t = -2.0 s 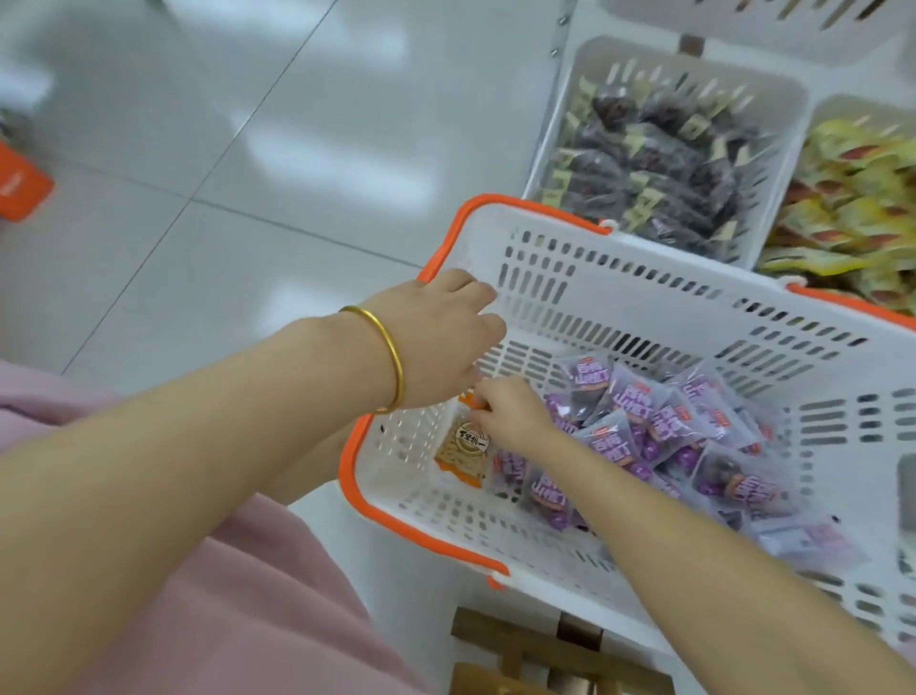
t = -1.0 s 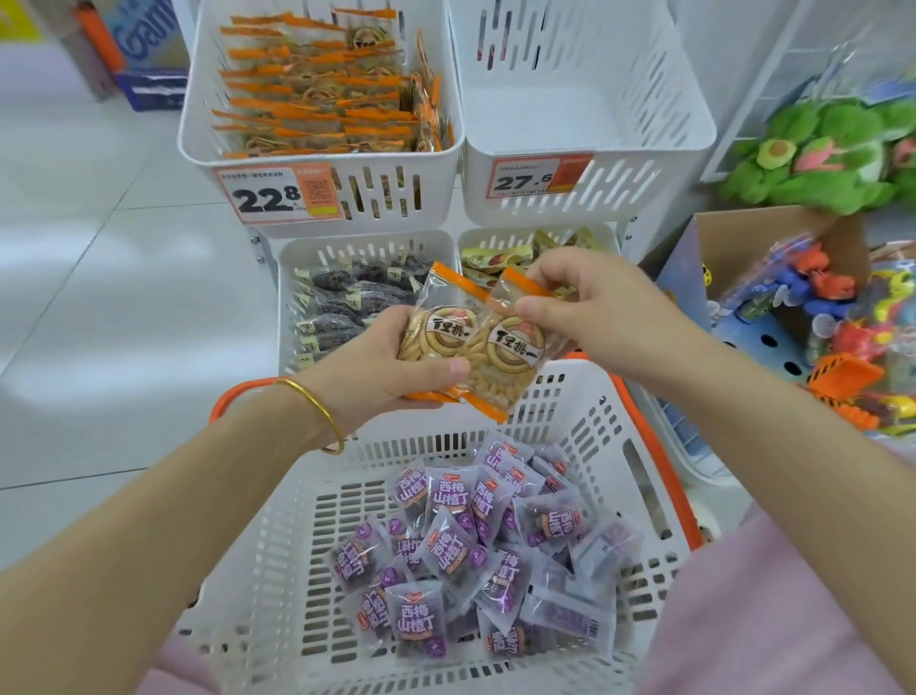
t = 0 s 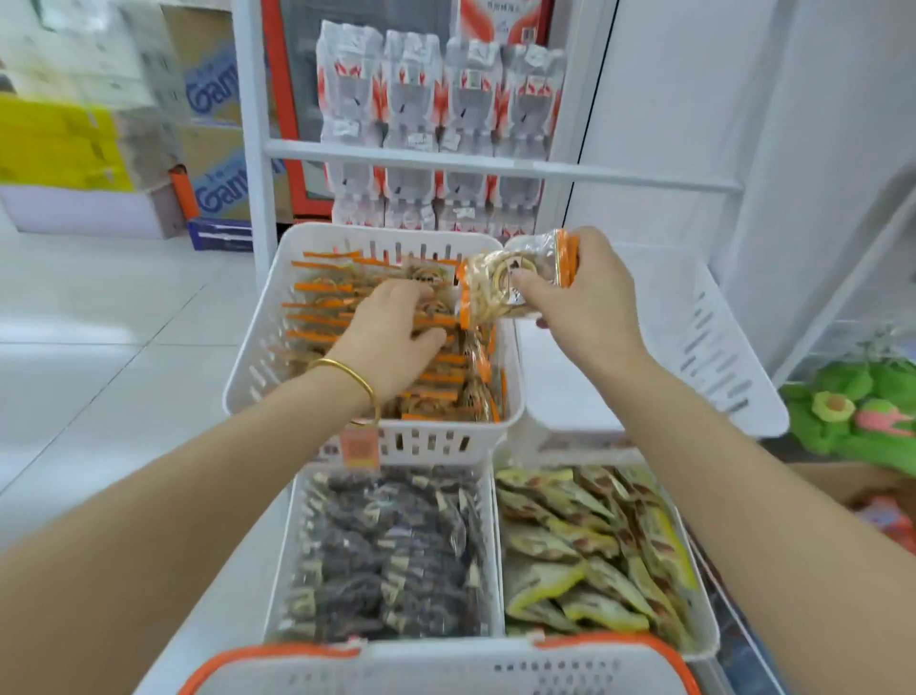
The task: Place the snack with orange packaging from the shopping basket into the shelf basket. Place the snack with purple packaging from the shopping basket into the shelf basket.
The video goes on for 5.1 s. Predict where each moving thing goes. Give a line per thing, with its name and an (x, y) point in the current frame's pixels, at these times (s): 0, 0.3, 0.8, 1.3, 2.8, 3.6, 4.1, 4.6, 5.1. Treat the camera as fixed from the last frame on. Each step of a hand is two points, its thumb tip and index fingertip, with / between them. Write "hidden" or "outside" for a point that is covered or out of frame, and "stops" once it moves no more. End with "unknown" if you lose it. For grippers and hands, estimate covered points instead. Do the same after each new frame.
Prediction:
orange-edged snack packets: (515, 279) (475, 236) (459, 263) (463, 264) (460, 275) (449, 280) (448, 281) hidden hidden
left hand: (443, 322)/(431, 280) (450, 293)/(446, 254) (443, 301)/(439, 260) (445, 292)/(445, 246) (438, 279)/(451, 237) (440, 298)/(436, 246) (437, 302)/(432, 250) (437, 296)/(438, 252) outside
right hand: (513, 267)/(548, 263) (486, 224)/(508, 215) (477, 250)/(482, 236) (477, 284)/(464, 244) (477, 272)/(457, 245) (448, 296)/(447, 270) (462, 290)/(459, 291) (457, 279)/(464, 251) outside

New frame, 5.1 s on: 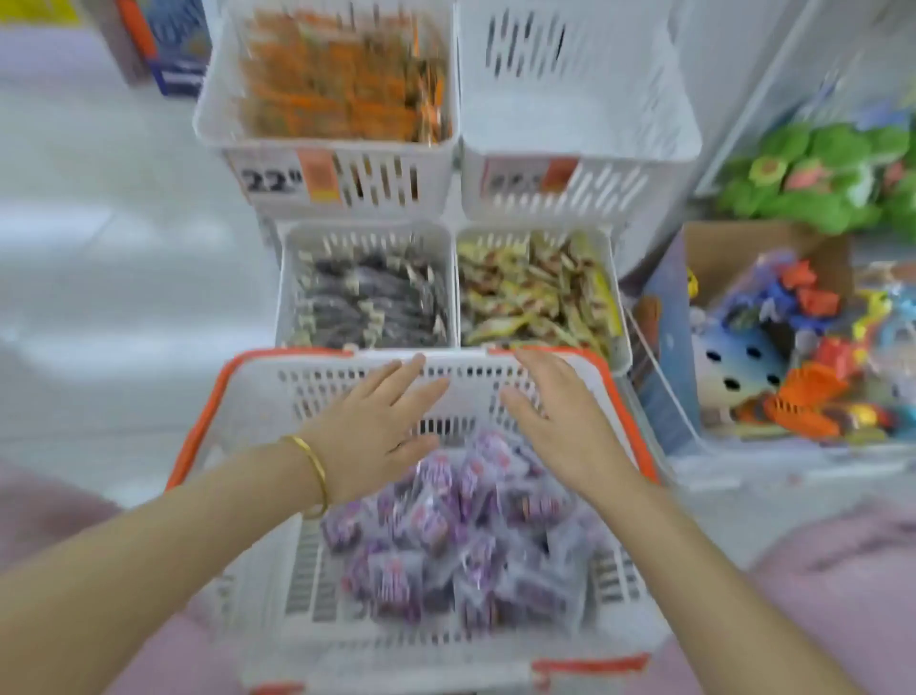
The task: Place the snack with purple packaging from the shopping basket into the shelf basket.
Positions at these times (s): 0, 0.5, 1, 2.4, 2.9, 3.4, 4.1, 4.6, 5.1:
purple snack packets: hidden (515, 504) (518, 472) (465, 280) (506, 205) (501, 127) (498, 142) stops
left hand: (449, 429)/(448, 366) (435, 502)/(447, 456) (440, 541)/(439, 499) (470, 296)/(429, 219) (509, 245)/(472, 132) (496, 181)/(472, 68) (494, 167)/(471, 66) (454, 437)/(465, 385) (459, 438)/(471, 397)
right hand: (501, 383)/(509, 338) (550, 504)/(533, 455) (506, 463)/(518, 440) (466, 257)/(470, 241) (517, 219)/(519, 188) (507, 140)/(516, 112) (527, 90)/(504, 90) (524, 455)/(523, 447) (520, 474)/(522, 474)

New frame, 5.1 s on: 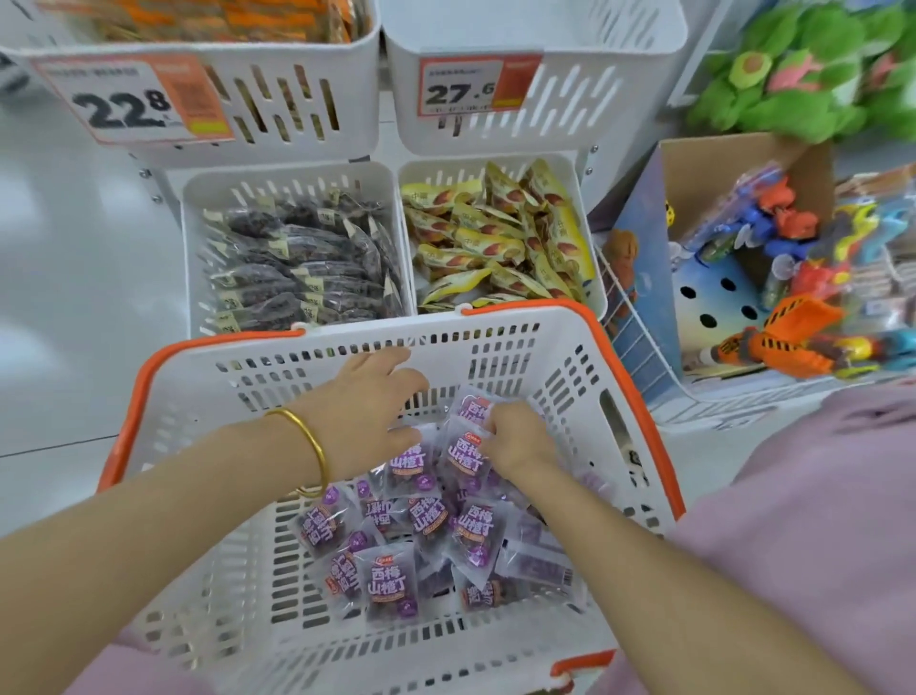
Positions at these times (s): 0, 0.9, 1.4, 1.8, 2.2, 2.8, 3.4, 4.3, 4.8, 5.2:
purple snack packets: (467, 437) (486, 367) (486, 332) (505, 8) outside (420, 17) (419, 7) (431, 17) stops
left hand: (423, 422)/(433, 371) (472, 317)/(452, 335) (477, 362)/(466, 298) (484, 88)/outside (398, 1)/outside (413, 14)/outside (400, 13)/outside (407, 10)/outside (402, 2)/outside (402, 411)/(411, 357)
right hand: (496, 442)/(499, 444) (500, 346)/(502, 306) (478, 299)/(484, 274) (502, 13)/outside outside (430, 19)/outside (443, 37)/outside (454, 6)/(440, 22) outside (517, 416)/(512, 400)

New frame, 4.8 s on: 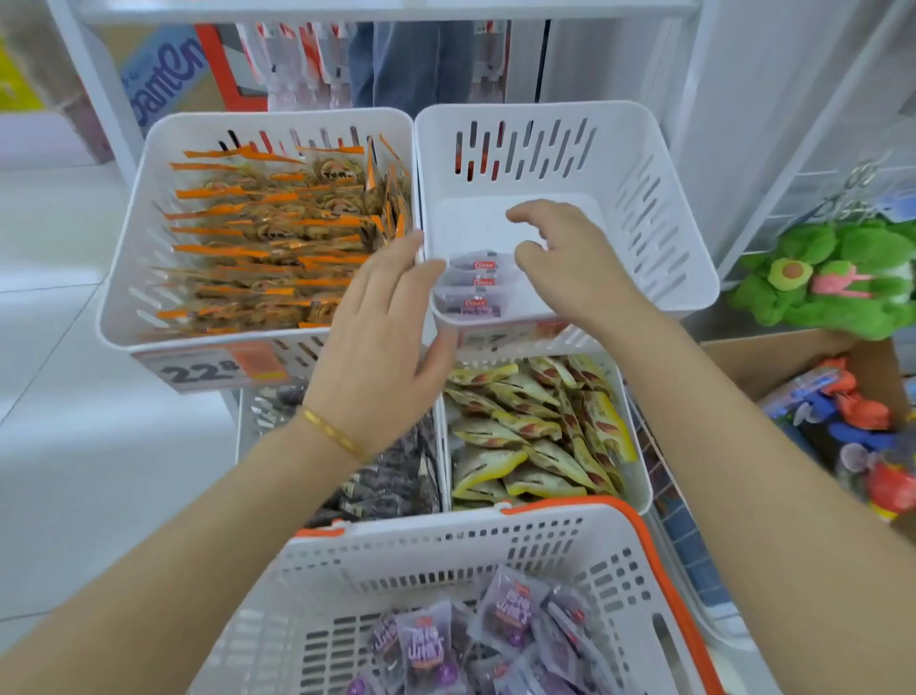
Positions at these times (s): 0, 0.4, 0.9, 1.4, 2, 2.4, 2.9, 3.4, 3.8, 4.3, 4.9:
purple snack packets: (510, 606) (510, 606) (501, 631) (481, 630) (476, 645) (465, 585) (497, 629) (546, 274) (474, 230) stops
left hand: (448, 318)/(437, 267) (432, 686)/(444, 606) outside/(443, 634) outside/(455, 599) outside/(477, 613) (492, 673)/(438, 575) outside/(480, 602) (536, 345)/(483, 233) (487, 275)/(432, 211) (480, 267)/(428, 201) (478, 274)/(433, 208)
right hand: (526, 239)/(508, 204) (559, 645)/(553, 615) (549, 648)/(529, 587) (507, 628)/(532, 633) (515, 694)/(492, 659) (504, 630)/(512, 612) (482, 652)/(490, 593) (559, 262)/(579, 212) (466, 230)/(468, 202) (494, 178)/(479, 212) (553, 156)/(532, 190)

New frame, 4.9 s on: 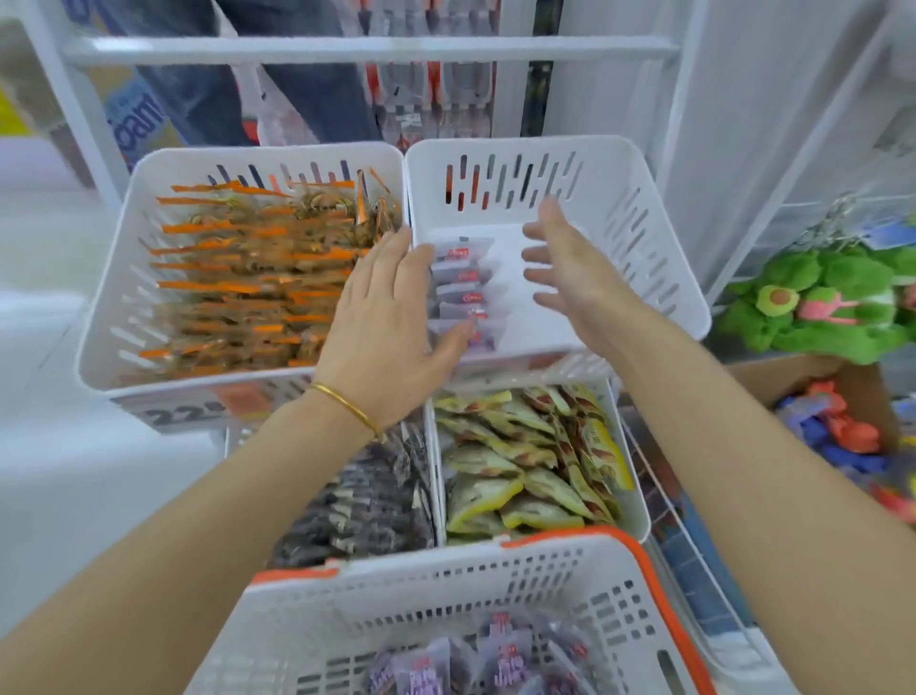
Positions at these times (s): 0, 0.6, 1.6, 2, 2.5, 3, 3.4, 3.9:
purple snack packets: hidden (567, 670) outside (554, 490) (569, 308) (539, 333) (533, 324) (533, 324)
purple snack packets: hidden hidden outside outside outside outside outside (425, 690)
left hand: (472, 315)/(426, 246) outside/(462, 671) (510, 675)/(526, 653) (526, 518)/(522, 443) (488, 339)/(473, 309) (488, 343)/(473, 315) (436, 608)/(444, 563) outside/(390, 657)
right hand: (545, 195)/(524, 225) (587, 685)/(567, 641) (569, 663)/(579, 673) (585, 515)/(558, 400) (566, 321)/(558, 280) (544, 316)/(535, 316) (523, 560)/(496, 521) (416, 683)/(459, 623)

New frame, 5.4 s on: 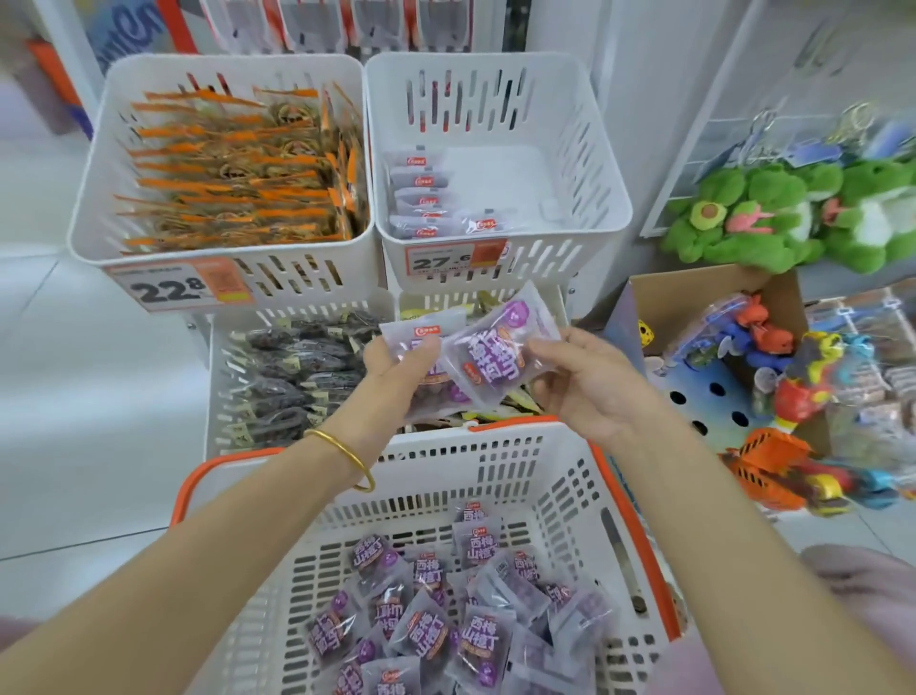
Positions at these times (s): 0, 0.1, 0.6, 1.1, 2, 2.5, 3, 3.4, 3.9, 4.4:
purple snack packets: (469, 355) (458, 353) (463, 335) (476, 325) (495, 171) (479, 202) (467, 211) stops
purple snack packets: (475, 533) (475, 533) (475, 533) (475, 533) (475, 533) (475, 533) (475, 533) (479, 528) (462, 515) (472, 481)
left hand: (442, 337)/(421, 336) (465, 361)/(414, 340) (434, 361)/(409, 320) (487, 375)/(447, 310) (468, 208)/(445, 187) (461, 213)/(439, 217) (387, 501)/(383, 473) (368, 546)/(376, 504) (381, 526)/(392, 482) (464, 489)/(455, 426)
right hand: (522, 342)/(536, 341) (507, 359)/(519, 357) (489, 377)/(495, 347) (504, 361)/(494, 370) (494, 171)/(499, 129) (479, 141)/(481, 164) (464, 466)/(448, 454) (468, 526)/(506, 487) (452, 515)/(465, 494) (470, 482)/(497, 454)

